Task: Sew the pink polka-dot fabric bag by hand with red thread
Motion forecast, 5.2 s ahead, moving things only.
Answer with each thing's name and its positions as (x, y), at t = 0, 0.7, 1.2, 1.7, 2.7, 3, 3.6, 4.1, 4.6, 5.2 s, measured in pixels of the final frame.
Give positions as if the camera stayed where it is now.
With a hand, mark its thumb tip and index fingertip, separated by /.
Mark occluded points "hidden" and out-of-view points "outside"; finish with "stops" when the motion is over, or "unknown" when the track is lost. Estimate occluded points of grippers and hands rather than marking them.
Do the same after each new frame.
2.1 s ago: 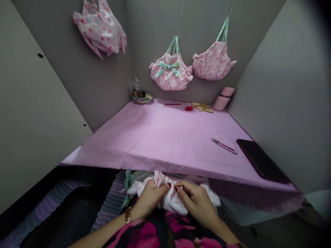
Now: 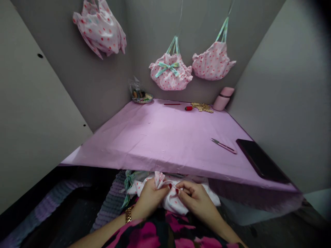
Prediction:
pink polka-dot fabric bag: (173, 198) (172, 198) (172, 198) (175, 195) (175, 198) (177, 198) (180, 194) stops
needle with red thread: (174, 187) (174, 187) (174, 187) (188, 177) (172, 183) (179, 185) (185, 180) (188, 177) (192, 183) (192, 184)
left hand: (170, 187)/(168, 191) (172, 186)/(170, 188) (173, 188)/(173, 190) (171, 184)/(172, 186) (176, 186)/(175, 187) (175, 186)/(175, 186) (170, 182)/(169, 183) (171, 183)/(171, 183) (170, 180)/(170, 181) (170, 182)/(170, 184)
right hand: (177, 191)/(175, 194) (178, 189)/(175, 191) (177, 189)/(175, 192) (191, 175)/(188, 170) (177, 185)/(172, 185) (186, 184)/(182, 187) unknown

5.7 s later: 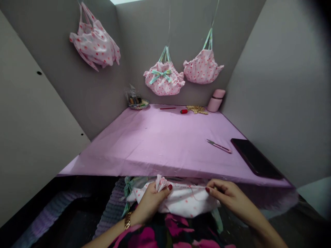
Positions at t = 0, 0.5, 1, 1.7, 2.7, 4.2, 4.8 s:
pink polka-dot fabric bag: (178, 198) (176, 199) (173, 200) (173, 201) (172, 202) (174, 201) (175, 200)
needle with red thread: (199, 187) (189, 186) (176, 190) (175, 191) (175, 191) (178, 187) (189, 182)
right hand: (207, 189)/(209, 196) (194, 186)/(193, 192) (181, 192)/(172, 190) (180, 192)/(174, 180) (178, 192)/(177, 198) (181, 187)/(177, 181) (194, 181)/(193, 183)

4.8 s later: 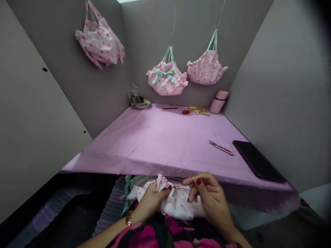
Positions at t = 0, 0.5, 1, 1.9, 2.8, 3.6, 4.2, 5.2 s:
needle with red thread: (190, 182) hidden hidden (180, 183) (174, 188) stops

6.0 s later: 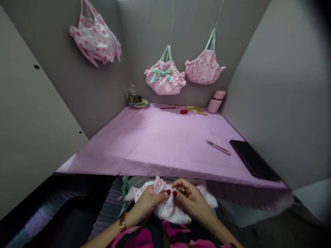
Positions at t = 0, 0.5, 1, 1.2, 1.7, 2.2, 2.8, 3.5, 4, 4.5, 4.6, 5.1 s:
pink polka-dot fabric bag: (171, 204) (178, 201) (175, 199) (169, 198) (167, 197) (166, 198) (166, 198) (166, 199) (166, 198) (174, 199) (174, 199) (168, 200)
pink thread snips: (218, 147) (216, 146) (193, 167) (172, 186) (171, 190) (169, 189) (167, 189) (167, 189) (167, 188) (194, 153) (196, 151) (202, 152)
needle with red thread: (172, 191) (187, 195) (187, 195) (187, 195) (187, 195) (187, 195) (187, 195) (187, 195) (187, 195) (187, 195) (187, 195) (166, 188)
left hand: (171, 192)/(174, 193) (171, 190)/(176, 187) (167, 186)/(171, 184) (166, 183)/(167, 183) (166, 182)/(166, 183) (164, 184)/(165, 184) (164, 184)/(164, 184) (165, 184)/(164, 185) (164, 183)/(165, 184) (165, 183)/(165, 184) (166, 184)/(167, 185) (169, 189)/(169, 189)
right hand: (176, 189)/(175, 190) (212, 147)/(215, 147) (194, 169)/(188, 166) (175, 191)/(169, 197) (172, 192)/(168, 196) (168, 192)/(167, 196) (168, 192)/(167, 199) (168, 192)/(166, 199) (168, 190)/(166, 195) (192, 156)/(192, 151) (191, 158)/(190, 153) (170, 186)/(166, 188)

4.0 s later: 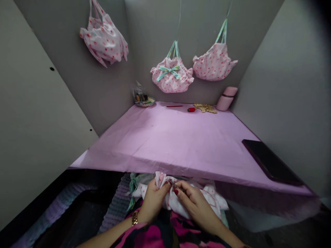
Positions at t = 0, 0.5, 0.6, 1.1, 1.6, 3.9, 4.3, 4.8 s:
pink polka-dot fabric bag: (174, 197) (182, 198) (182, 198) (176, 199) (182, 199) (183, 198) (177, 198) (177, 198)
pink thread snips: (175, 187) (203, 152) (205, 150) (212, 152) stops
needle with red thread: (196, 195) (196, 195) (196, 195) (173, 186) (194, 192) hidden (178, 187) (178, 186)
left hand: (172, 182)/(172, 182) (173, 182)/(173, 183) (174, 182)/(175, 184) (177, 188)/(176, 188) (177, 185)/(176, 188) (174, 185)/(175, 186) (175, 187)/(176, 188) (175, 187)/(176, 189)
right hand: (176, 189)/(173, 193) (201, 156)/(200, 150) (200, 157)/(199, 152) (178, 185)/(174, 186) (200, 171)/(197, 169) unknown

